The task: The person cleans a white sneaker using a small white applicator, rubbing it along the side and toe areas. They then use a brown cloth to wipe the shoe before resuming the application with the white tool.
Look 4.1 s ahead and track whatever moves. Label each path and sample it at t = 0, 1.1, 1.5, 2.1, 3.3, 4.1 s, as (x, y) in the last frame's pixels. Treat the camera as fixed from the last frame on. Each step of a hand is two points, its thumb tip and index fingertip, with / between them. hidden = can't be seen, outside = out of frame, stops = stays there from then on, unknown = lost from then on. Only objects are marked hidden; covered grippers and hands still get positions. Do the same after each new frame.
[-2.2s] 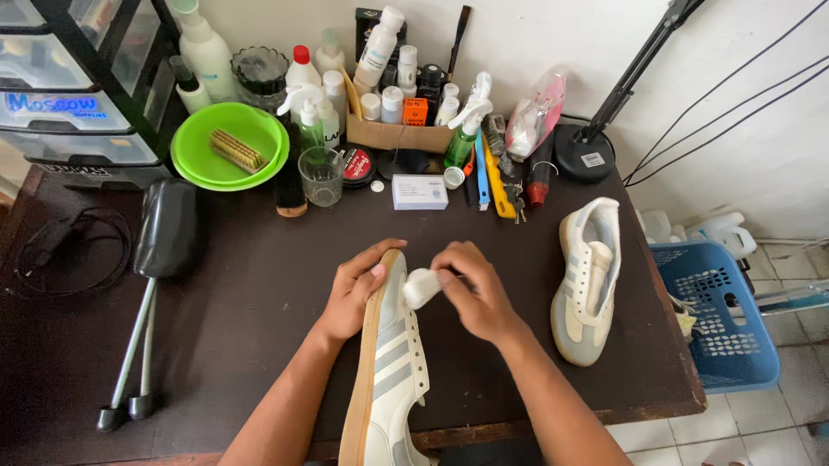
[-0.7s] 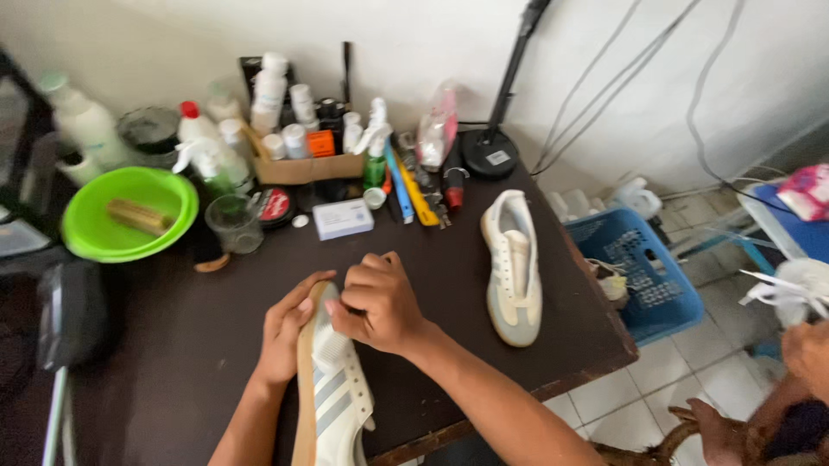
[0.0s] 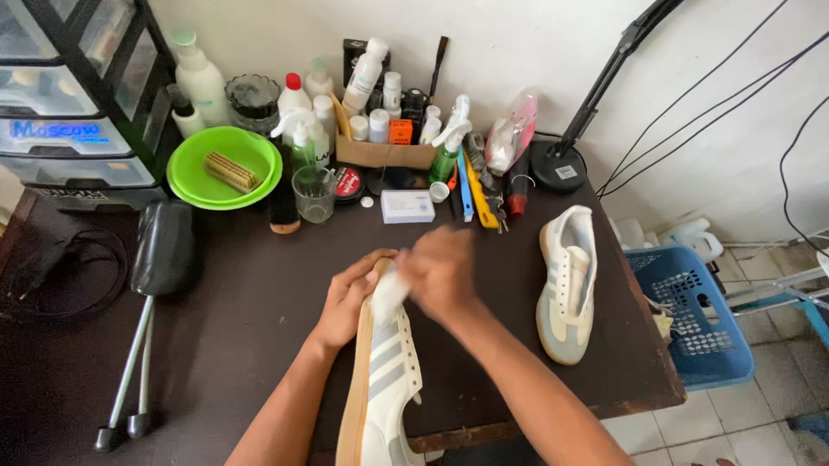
white sneaker with grey stripes: (382, 375) (374, 380) (372, 379) (358, 378) (359, 354) (363, 341)
small white applicator pad: (390, 293) (388, 292) (402, 260) (415, 253) (392, 243) (384, 224)
left hand: (376, 278)/(396, 260) (375, 277)/(397, 256) (373, 281)/(396, 259) (374, 284)/(408, 261) (361, 269)/(399, 252) (365, 262)/(404, 247)
right hand: (398, 258)/(419, 284) (398, 258)/(416, 284) (427, 231)/(437, 263) (439, 240)/(442, 264) (407, 216)/(420, 241) (404, 205)/(418, 229)

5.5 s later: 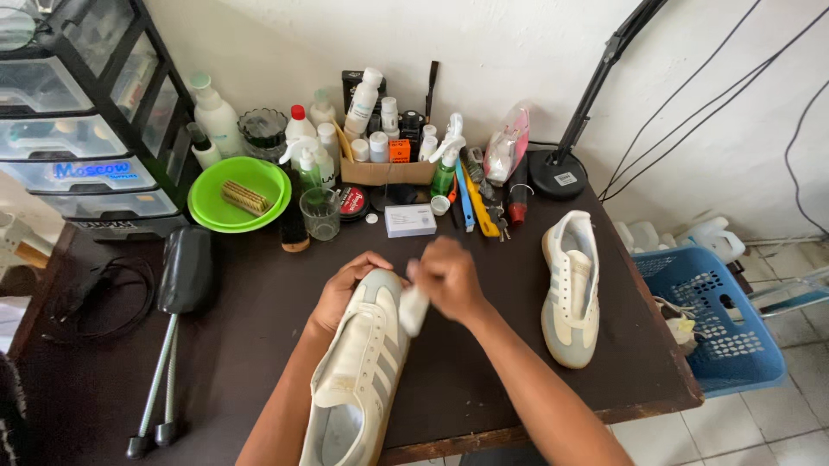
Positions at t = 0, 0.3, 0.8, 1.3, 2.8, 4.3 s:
white sneaker with grey stripes: (359, 375) (360, 380) (360, 384) (364, 384) (365, 382) (397, 397)
small white applicator pad: (413, 309) (415, 301) (412, 328) (415, 326) (449, 293) (475, 278)
left hand: (376, 275)/(400, 270) (377, 282)/(397, 279) (379, 287)/(397, 283) (385, 289)/(407, 288) (387, 295)/(401, 296) (373, 326)/(396, 315)
right hand: (408, 269)/(430, 295) (414, 258)/(436, 288) (411, 287)/(425, 304) (400, 288)/(420, 311) (464, 303)/(439, 312) (441, 349)/(424, 302)

